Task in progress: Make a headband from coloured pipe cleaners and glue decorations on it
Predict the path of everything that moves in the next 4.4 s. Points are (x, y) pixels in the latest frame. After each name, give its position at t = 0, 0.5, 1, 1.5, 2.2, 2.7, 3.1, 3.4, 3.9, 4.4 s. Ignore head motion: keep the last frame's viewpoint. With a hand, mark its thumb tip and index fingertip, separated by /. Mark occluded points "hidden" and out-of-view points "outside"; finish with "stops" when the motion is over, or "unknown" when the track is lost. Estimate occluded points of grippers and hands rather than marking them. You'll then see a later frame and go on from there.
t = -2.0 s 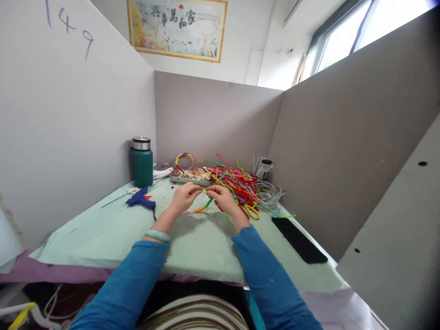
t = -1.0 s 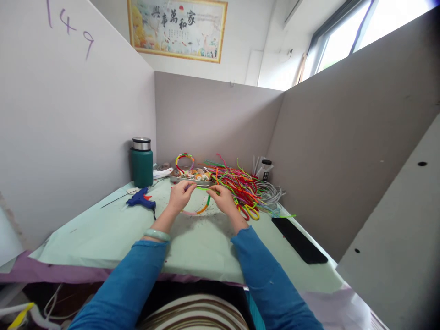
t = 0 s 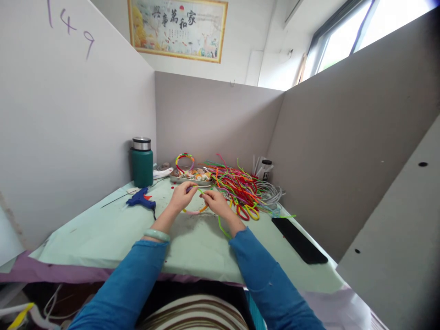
lime green pipe cleaner: (219, 218) (219, 221) (223, 219) (226, 210) (222, 204) (223, 184) (220, 185) (223, 185) (224, 189) (230, 188)
left hand: (197, 188)/(198, 187) (196, 190)/(199, 189) (203, 197)/(203, 196) (204, 195)/(206, 196) (197, 187)/(197, 190) (195, 187)/(196, 189) (194, 187)/(194, 188) (196, 187)/(195, 188) (197, 189)/(200, 188) (201, 194)/(205, 195)
right hand: (203, 196)/(202, 201) (203, 195)/(198, 198) (209, 190)/(207, 193) (208, 194)/(206, 198) (212, 192)/(207, 192) (216, 188)/(211, 184) (214, 185)/(208, 188) (209, 189)/(203, 188) (205, 194)/(202, 194) (208, 188)/(206, 190)

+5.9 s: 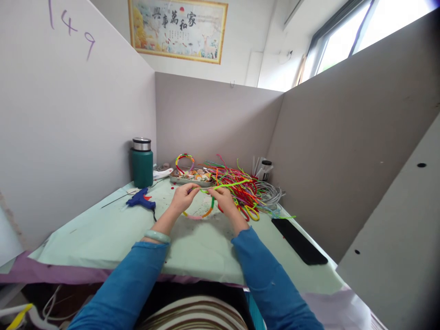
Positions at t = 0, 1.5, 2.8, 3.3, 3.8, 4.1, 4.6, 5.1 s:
lime green pipe cleaner: (224, 186) (216, 180) (218, 186) (222, 183) (219, 187) (218, 188) (205, 188) (207, 191)
left hand: (199, 189)/(200, 189) (206, 200)/(203, 200) (198, 190)/(200, 190) (203, 197)/(205, 198) (205, 197)/(203, 200) (202, 193)/(203, 192) (195, 187)/(195, 189) unknown

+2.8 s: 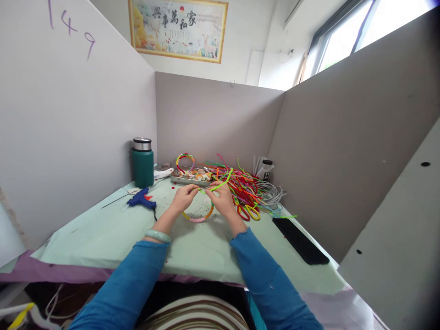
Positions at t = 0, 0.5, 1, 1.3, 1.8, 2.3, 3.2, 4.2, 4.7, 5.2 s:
multicoloured pipe-cleaner headband: (198, 221) (198, 222) (199, 223) (199, 222) (198, 221) (199, 223) (198, 228) (201, 230) (201, 227) (201, 224)
lime green pipe cleaner: (219, 186) (222, 183) (219, 186) (218, 187) (205, 188) (207, 191) (220, 187) (221, 184) (218, 188) (217, 186)
left hand: (198, 190)/(201, 190) (204, 197)/(206, 198) (206, 197)/(204, 199) (203, 192)/(203, 191) (196, 186)/(196, 189) unknown
right hand: (207, 190)/(206, 191) (209, 188)/(208, 192) (205, 195)/(208, 198) (205, 194)/(207, 196) (211, 187)/(208, 193) (208, 191)/(205, 194) (213, 186)/(210, 190) (216, 182)/(210, 181) (211, 190)/(208, 192) (208, 190)/(207, 191)

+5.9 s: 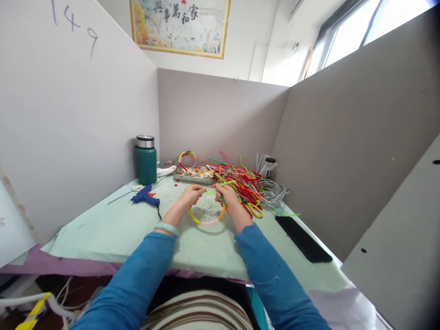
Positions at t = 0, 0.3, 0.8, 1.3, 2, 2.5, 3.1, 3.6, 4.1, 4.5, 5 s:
left hand: (208, 189)/(204, 193) (208, 190)/(205, 193) (209, 194)/(210, 196) (214, 198)/(215, 199) (211, 191)/(212, 189) (209, 190)/(210, 191) (206, 190)/(207, 192) (210, 194)/(211, 196) (212, 194)/(210, 194) stops
right hand: (215, 185)/(213, 189) (218, 182)/(213, 184) (218, 182)/(212, 182) (221, 180)/(219, 185) (213, 191)/(217, 197) (219, 183)/(217, 189) (215, 186)/(212, 191) (216, 184)/(211, 184) (213, 186)/(211, 188) (214, 187)/(211, 187) (218, 183)/(217, 187)

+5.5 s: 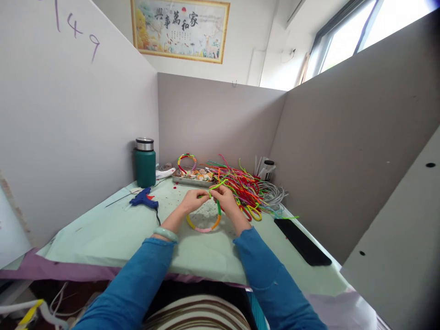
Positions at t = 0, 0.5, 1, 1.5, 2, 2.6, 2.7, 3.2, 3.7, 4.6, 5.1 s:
right hand: (211, 191)/(209, 188) (213, 190)/(210, 189) (213, 191)/(215, 195) (212, 194)/(214, 197) (212, 190)/(213, 193) (217, 187)/(215, 191) (216, 188)/(215, 193) (211, 200)/(212, 201) (214, 190)/(213, 193) (210, 193)/(209, 195) (211, 195)/(213, 199)

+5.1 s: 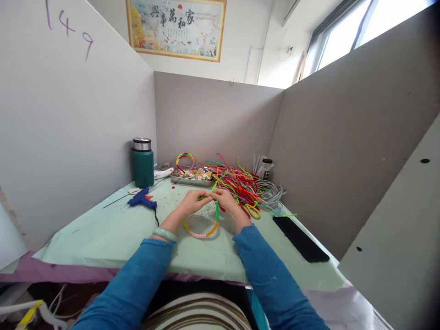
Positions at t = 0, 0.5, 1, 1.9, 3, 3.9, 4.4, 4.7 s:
lime green pipe cleaner: (214, 187) (216, 186) (207, 185) (207, 194) (209, 188) (209, 195) (213, 190) (208, 192)

